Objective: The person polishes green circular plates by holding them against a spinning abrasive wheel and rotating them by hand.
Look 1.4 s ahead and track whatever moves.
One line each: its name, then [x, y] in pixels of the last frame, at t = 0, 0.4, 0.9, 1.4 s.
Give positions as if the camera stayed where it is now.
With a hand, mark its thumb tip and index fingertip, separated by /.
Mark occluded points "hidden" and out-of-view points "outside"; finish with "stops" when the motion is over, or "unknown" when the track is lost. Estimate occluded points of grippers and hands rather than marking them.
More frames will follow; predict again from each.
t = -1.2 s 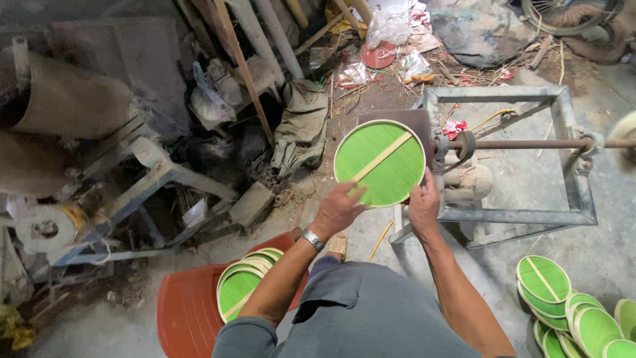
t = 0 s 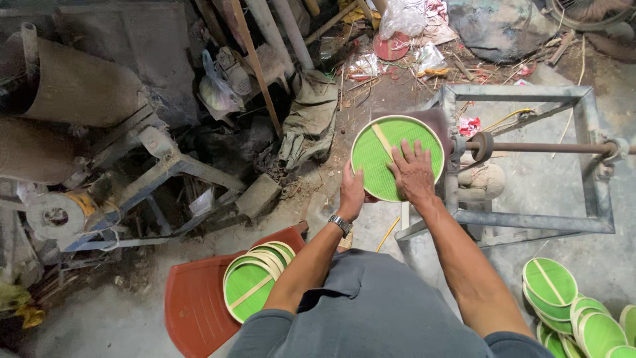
green round plate with wooden strip: [397, 158] [406, 165] [413, 175] [413, 183]
left hand: [362, 174]/[353, 162] [369, 177]/[369, 174] [371, 179]/[372, 173] [377, 194]/[378, 195]
right hand: [390, 168]/[394, 149] [388, 170]/[399, 158] [392, 184]/[403, 177] [398, 185]/[407, 186]

